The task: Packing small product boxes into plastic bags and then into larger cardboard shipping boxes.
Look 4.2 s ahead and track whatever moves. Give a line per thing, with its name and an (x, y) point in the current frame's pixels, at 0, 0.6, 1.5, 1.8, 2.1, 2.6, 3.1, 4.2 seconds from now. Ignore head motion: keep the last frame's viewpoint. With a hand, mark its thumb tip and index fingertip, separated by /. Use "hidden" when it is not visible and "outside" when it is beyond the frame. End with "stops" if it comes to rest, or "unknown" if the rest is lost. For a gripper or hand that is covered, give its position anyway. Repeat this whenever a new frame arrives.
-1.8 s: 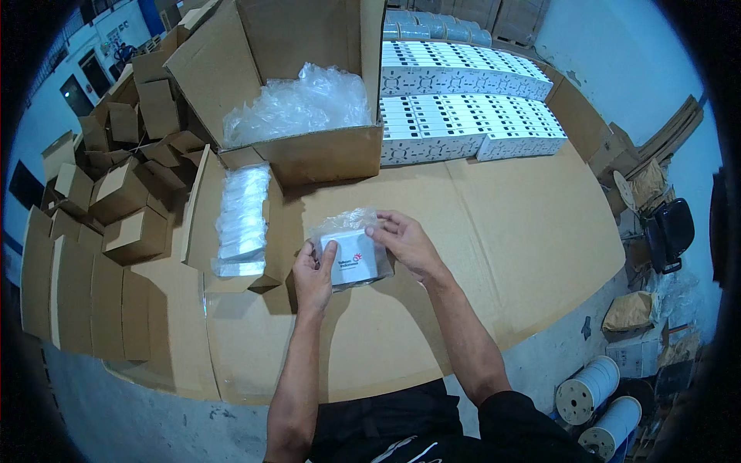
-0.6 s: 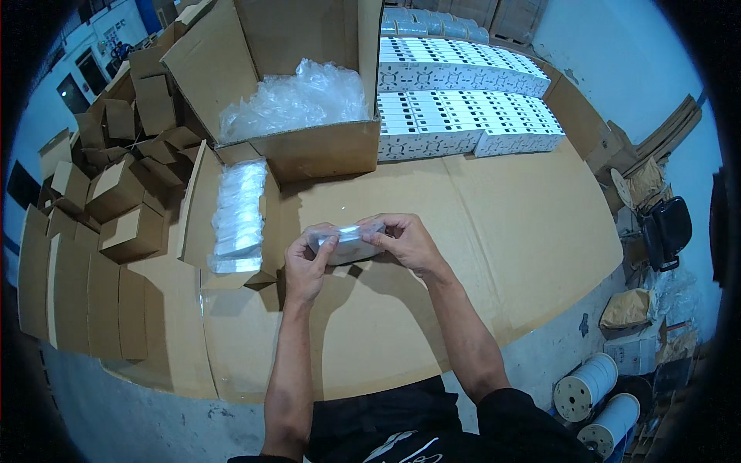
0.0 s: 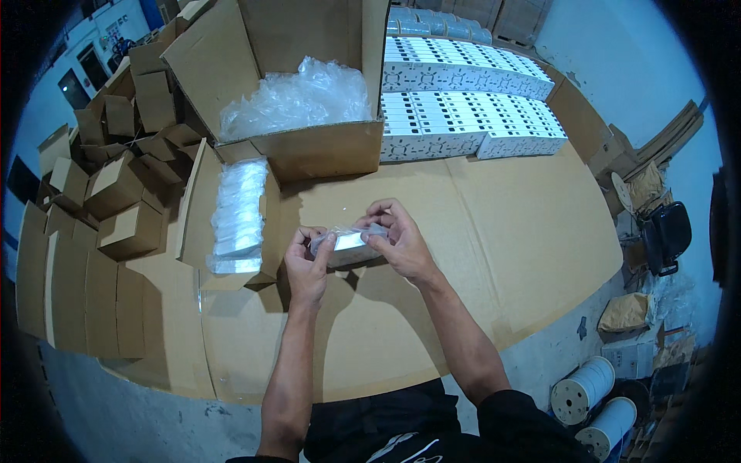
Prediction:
white product box in clear plastic bag: (348, 245) (352, 246) (355, 245) (356, 244) (356, 243) (269, 221) (244, 238) (236, 251)
left hand: (332, 235)/(322, 242) (323, 234)/(313, 239) (347, 250)/(335, 227) (349, 252)/(336, 237) (343, 286)/(321, 260) (351, 341)/(327, 308) stops
right hand: (363, 237)/(369, 221) (364, 245)/(356, 234) (368, 246)/(367, 232) (372, 245)/(371, 226) (372, 246)/(370, 229) (301, 234)/(301, 213) (281, 243)/(264, 218) (255, 286)/(234, 246)

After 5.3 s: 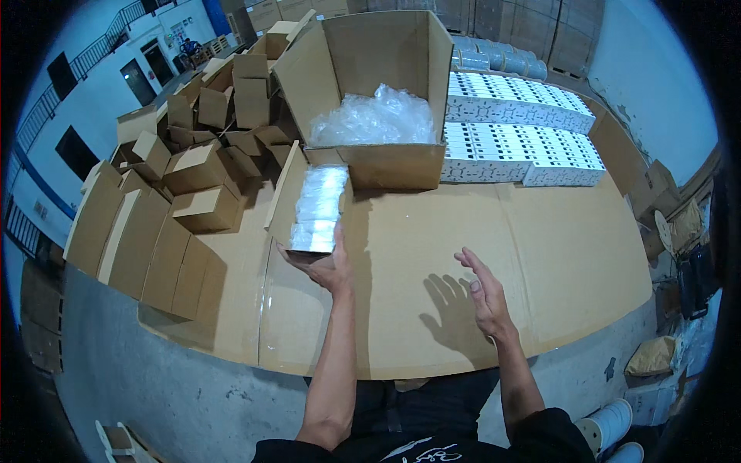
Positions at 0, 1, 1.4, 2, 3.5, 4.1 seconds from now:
white product box in clear plastic bag: (313, 235) (351, 296) hidden hidden hidden hidden
long cardboard box filled with bagged products: (315, 208) (402, 293) (402, 293) (403, 296) (407, 301) (411, 299)
left hand: (343, 228)/(277, 243) (359, 322)/(321, 277) (363, 324)/(340, 290) (362, 324)/(344, 274) (370, 325)/(361, 305) (361, 325)/(355, 307)
right hand: (472, 281)/(467, 250) (436, 329)/(466, 311) (433, 324)/(454, 315) (433, 332)/(436, 323) (416, 344)/(420, 338) (451, 327)/(462, 317)

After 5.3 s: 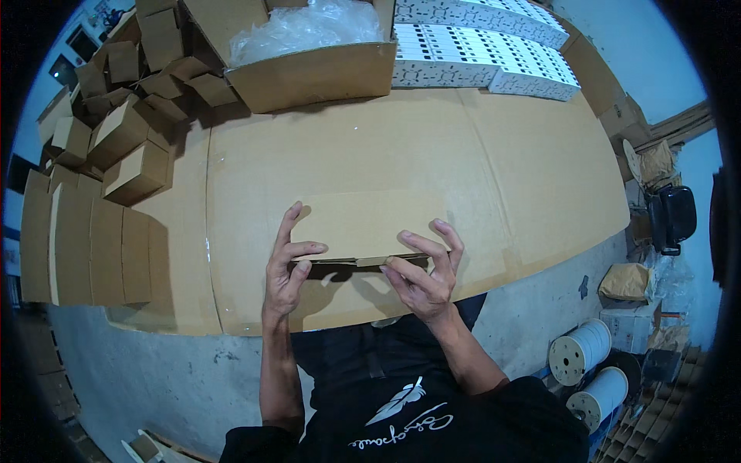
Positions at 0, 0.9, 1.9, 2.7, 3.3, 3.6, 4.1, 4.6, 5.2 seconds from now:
long cardboard box filled with bagged products: (366, 229) (367, 228) (368, 226) (367, 221) (374, 218) (350, 208) (153, 184) (119, 180) (125, 158)
left hand: (312, 263)/(320, 245) (363, 271)/(348, 251) (347, 262)/(341, 250) (355, 262)/(349, 250) (336, 264)/(324, 216) (325, 259)/(299, 221) (192, 213)/(155, 225) (149, 170)/(125, 197) (161, 145)/(129, 150)
right hand: (388, 267)/(390, 263) (385, 268)/(388, 263) (401, 260)/(404, 251) (395, 258)/(419, 251) (466, 238)/(470, 200) (481, 221)/(487, 193) (484, 218)/(487, 199) (484, 218)/(485, 201) (485, 219)/(484, 206)

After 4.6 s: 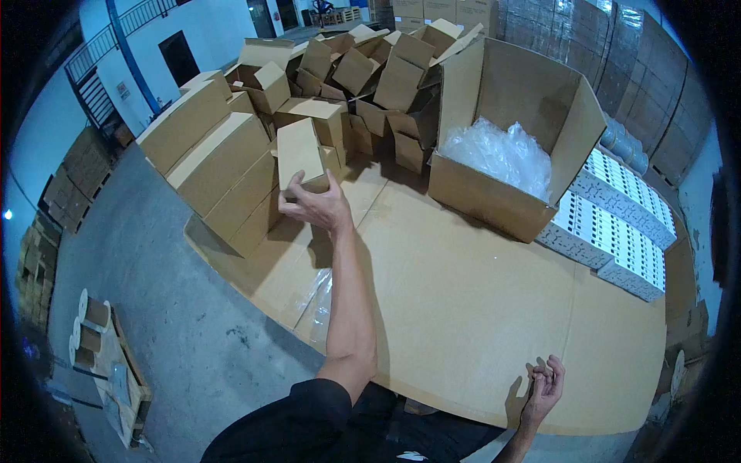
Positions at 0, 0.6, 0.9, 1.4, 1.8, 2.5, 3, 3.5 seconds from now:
long cardboard box filled with bagged products: (303, 160) (317, 146) (303, 140) (300, 133) (343, 105) stops
left hand: (329, 173)/(298, 175) (350, 163)/(324, 145) (333, 150)/(310, 134) (316, 144)/(295, 129) (346, 105)/(329, 84) (407, 53)/(414, 47) (387, 27)/(399, 29) (404, 33)/(407, 30)
right hand: (539, 374)/(548, 361) (540, 374)/(545, 364) (540, 375)/(544, 365) (540, 377)/(542, 367) (538, 377)/(539, 368) stops

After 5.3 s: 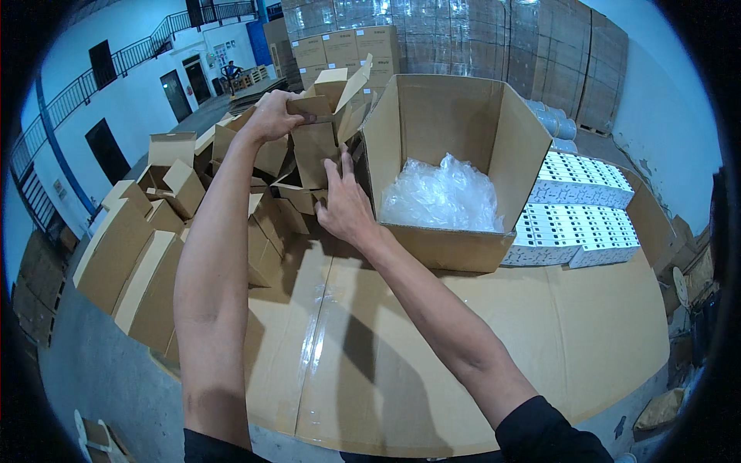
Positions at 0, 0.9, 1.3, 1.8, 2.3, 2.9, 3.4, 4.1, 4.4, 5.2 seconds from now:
empty long cardboard box with open lid: (324, 133) (297, 60) (267, 8) (399, 297) (392, 322) (364, 329) (364, 295) (354, 289) stops
left hand: (308, 120)/(309, 108) (272, 55)/(272, 40) (178, 34)/(184, 10) (304, 306)/(304, 297) (333, 272)/(328, 250) (349, 358)/(341, 341) (334, 313)/(328, 309) (325, 299)/(319, 294) (280, 324)/(267, 293) (440, 335)/(442, 320)
right hand: (323, 203)/(329, 161) (327, 204)/(329, 165) (380, 192)/(394, 147) (513, 251)/(466, 257) (450, 360)/(433, 363) (374, 405)/(366, 399) (465, 394)/(464, 386) (465, 395)/(465, 388) (467, 394)/(466, 387) (516, 328)/(522, 308)

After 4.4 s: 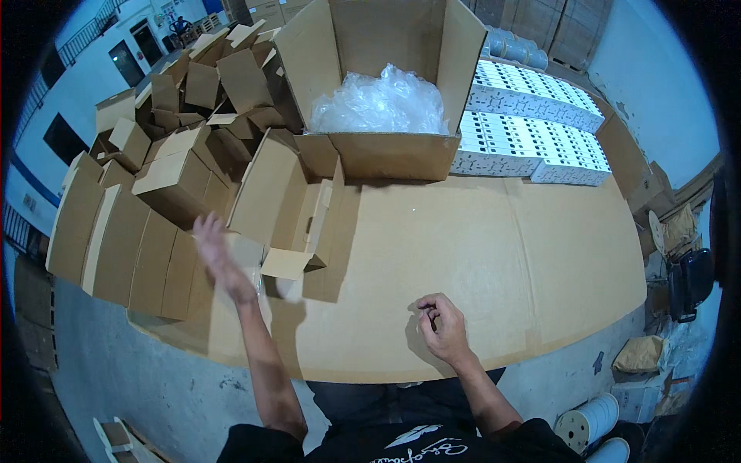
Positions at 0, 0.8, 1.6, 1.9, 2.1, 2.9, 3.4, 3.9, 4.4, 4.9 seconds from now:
small white product box: hidden (547, 169) (549, 181) (543, 192) (492, 201) (415, 207) stops
left hand: (219, 248)/(208, 221) (391, 248)/(391, 232) (384, 240)/(387, 229) (393, 227)/(395, 215) (397, 217)/(397, 203) (396, 220)/(389, 194) (397, 221)/(392, 197) (399, 220)/(390, 194) (381, 179)/(381, 163) (336, 111)/(342, 103)
right hand: (425, 313)/(423, 305) (473, 241)/(478, 219) (550, 188)/(553, 171) (541, 199)/(541, 184) (492, 212)/(491, 193) (430, 222)/(436, 203) (428, 223)/(435, 203) (427, 229)/(437, 202) (447, 225)/(452, 195) (451, 227)/(455, 198)

